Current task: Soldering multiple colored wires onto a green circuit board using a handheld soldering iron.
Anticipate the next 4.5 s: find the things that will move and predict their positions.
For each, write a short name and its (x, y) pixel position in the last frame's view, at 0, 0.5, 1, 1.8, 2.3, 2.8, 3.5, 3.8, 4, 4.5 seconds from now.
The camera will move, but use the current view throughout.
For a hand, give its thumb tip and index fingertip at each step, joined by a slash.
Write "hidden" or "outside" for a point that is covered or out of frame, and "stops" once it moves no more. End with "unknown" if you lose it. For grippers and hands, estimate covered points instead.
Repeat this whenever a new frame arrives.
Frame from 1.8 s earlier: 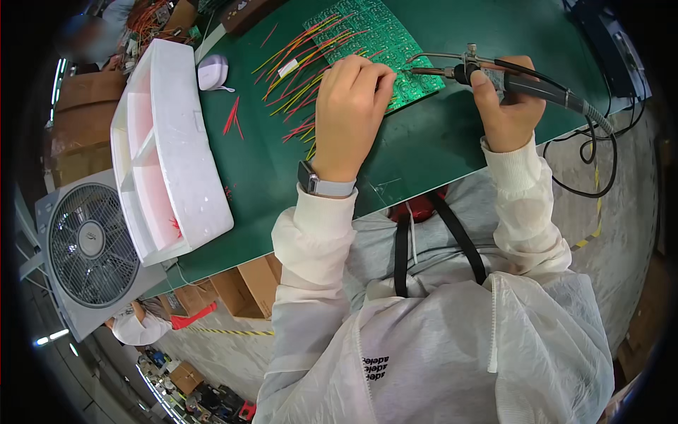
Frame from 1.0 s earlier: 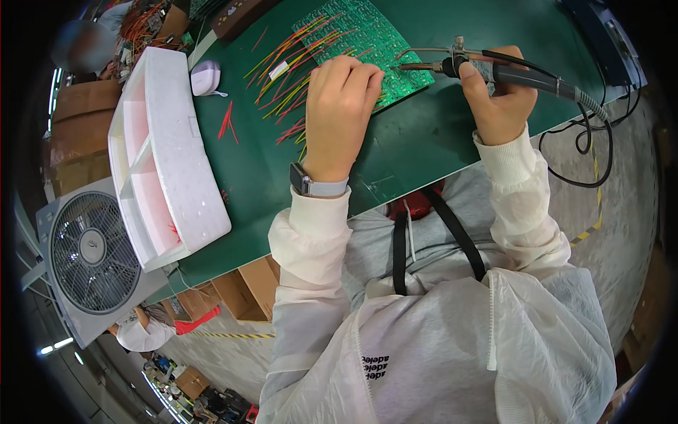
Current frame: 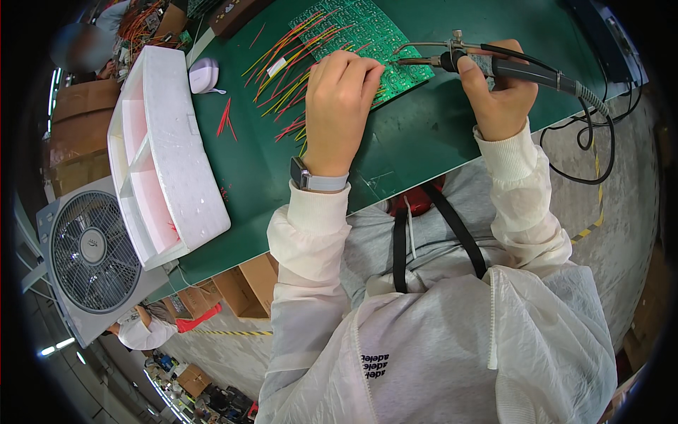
soldering iron with solder feeder: (483, 65) (483, 64) (482, 68) (486, 68) (482, 67) (480, 64) (500, 42) (495, 32) stops
right hand: (461, 60)/(475, 52) (461, 59)/(473, 52) (453, 65)/(469, 55) (457, 65)/(476, 56) (454, 67)/(473, 57) (457, 64)/(471, 51) (481, 40)/(499, 29) (468, 29)/(485, 13) (472, 29)/(489, 14) (473, 33)/(485, 18)

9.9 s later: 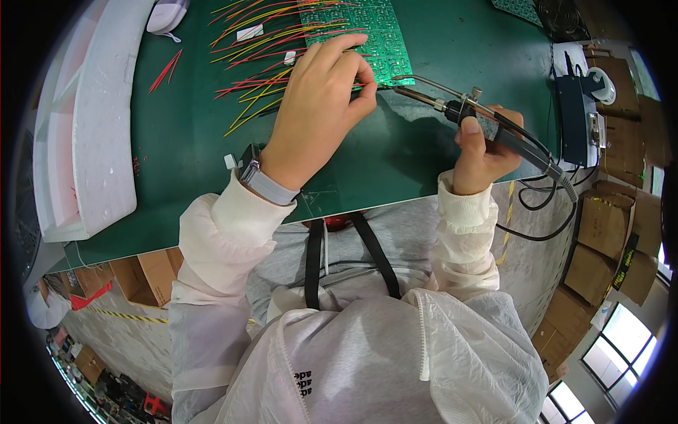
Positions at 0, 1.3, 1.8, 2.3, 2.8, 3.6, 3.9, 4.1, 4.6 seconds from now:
soldering iron with solder feeder: (484, 123) (503, 130) (500, 109) (496, 100) (502, 99) (495, 94) (497, 96) (496, 95) (493, 92)
short red wire: hidden (361, 84) (349, 99) (337, 115) (324, 132) stops
right hand: (465, 115)/(483, 114) (490, 116)/(501, 117) (483, 100)/(496, 99) (485, 92)/(495, 92) (489, 91)/(495, 91) (489, 87)/(492, 86) (486, 87)/(492, 88) (488, 85)/(491, 85) (482, 84)/(489, 85)

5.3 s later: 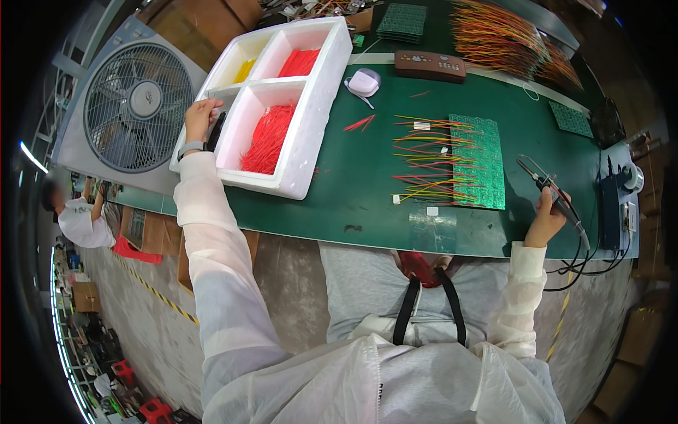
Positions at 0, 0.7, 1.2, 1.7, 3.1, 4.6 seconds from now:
soldering iron with solder feeder: (552, 193) (555, 163) (545, 146) (550, 156) (536, 157) (532, 161)
small bunch of black wires: (216, 109) (393, 95) (467, 118) (475, 128) stops
left hand: (214, 99)/(216, 100) (396, 93)/(394, 89) (473, 127)/(471, 122) (481, 137)/(480, 132) stops
right hand: (546, 187)/(551, 188) (542, 154)/(547, 154) (532, 137)/(539, 141) (542, 151)/(547, 149) (528, 155)/(535, 152) (523, 161)/(529, 152)

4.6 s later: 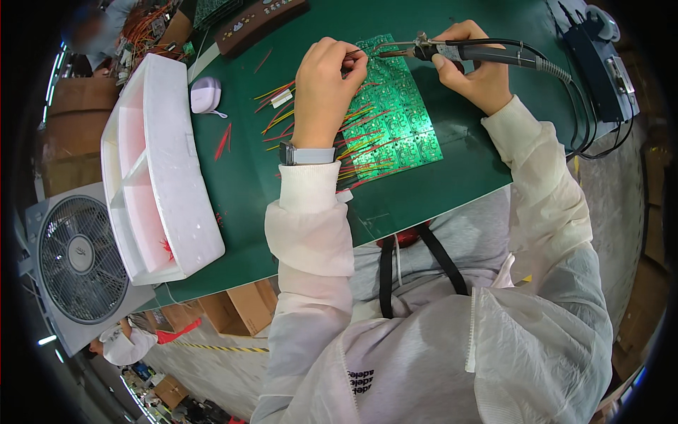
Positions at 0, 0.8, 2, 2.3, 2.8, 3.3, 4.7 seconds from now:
soldering iron with solder feeder: (451, 52) (449, 56) (486, 35) (484, 33) (466, 14) (467, 40) (477, 66)
small bunch of black wires: (353, 56) hidden (342, 50) (306, 50) (328, 58) (351, 58) (359, 78)
right hand: (437, 59)/(440, 42) (433, 63)/(438, 48) (466, 33)/(475, 25) (465, 34)/(474, 24) (449, 16)/(450, 14) (453, 43)/(459, 29) (465, 71)/(470, 54)

